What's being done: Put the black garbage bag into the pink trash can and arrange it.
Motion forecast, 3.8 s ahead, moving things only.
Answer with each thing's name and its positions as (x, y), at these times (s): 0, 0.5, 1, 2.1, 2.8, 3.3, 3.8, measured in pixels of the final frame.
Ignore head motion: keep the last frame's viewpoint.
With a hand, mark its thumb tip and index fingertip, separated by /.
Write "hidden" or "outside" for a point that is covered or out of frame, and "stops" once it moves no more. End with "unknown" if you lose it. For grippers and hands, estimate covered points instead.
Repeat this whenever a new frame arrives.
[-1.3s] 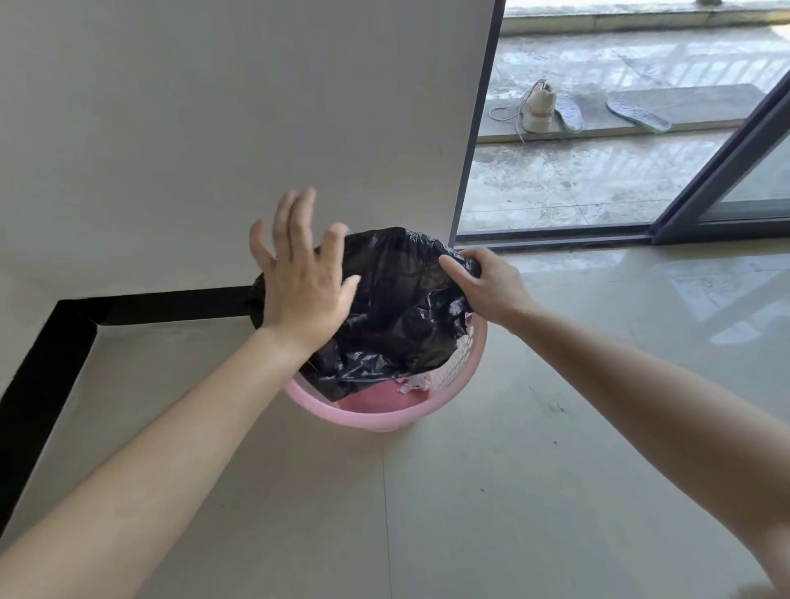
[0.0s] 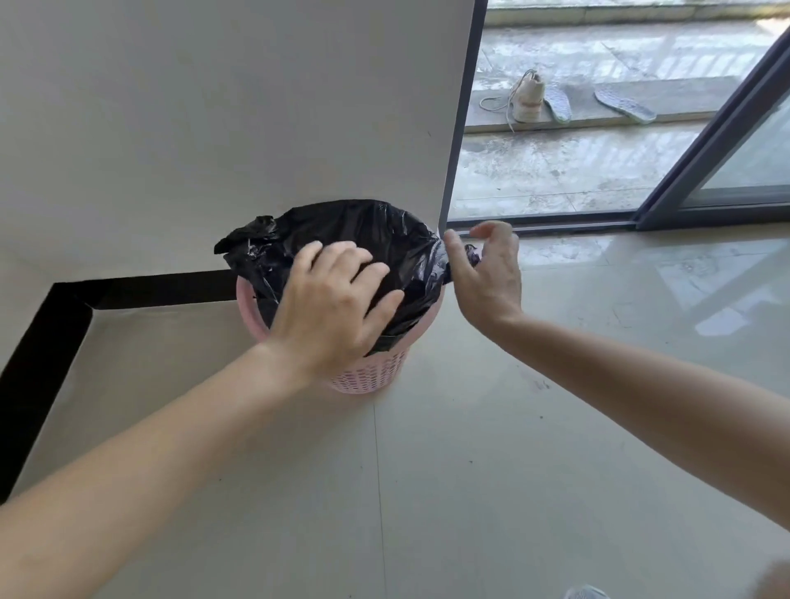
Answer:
black garbage bag: (352, 253) (338, 277) (332, 276) (347, 285) (351, 283) (367, 281) (358, 283)
pink plastic trash can: (358, 346) (359, 358) (348, 357) (352, 370) (361, 371) stops
left hand: (392, 292)/(375, 272) (352, 347)/(317, 352) (369, 317)/(359, 319) (310, 368)/(280, 349) (326, 350)/(327, 353) (364, 398)/(367, 333) (295, 305)/(270, 250)
right hand: (453, 232)/(471, 235) (451, 291)/(443, 290) (443, 249)/(449, 235) (428, 347)/(411, 354) (442, 253)/(427, 245) (404, 286)/(385, 270) (424, 281)/(445, 230)

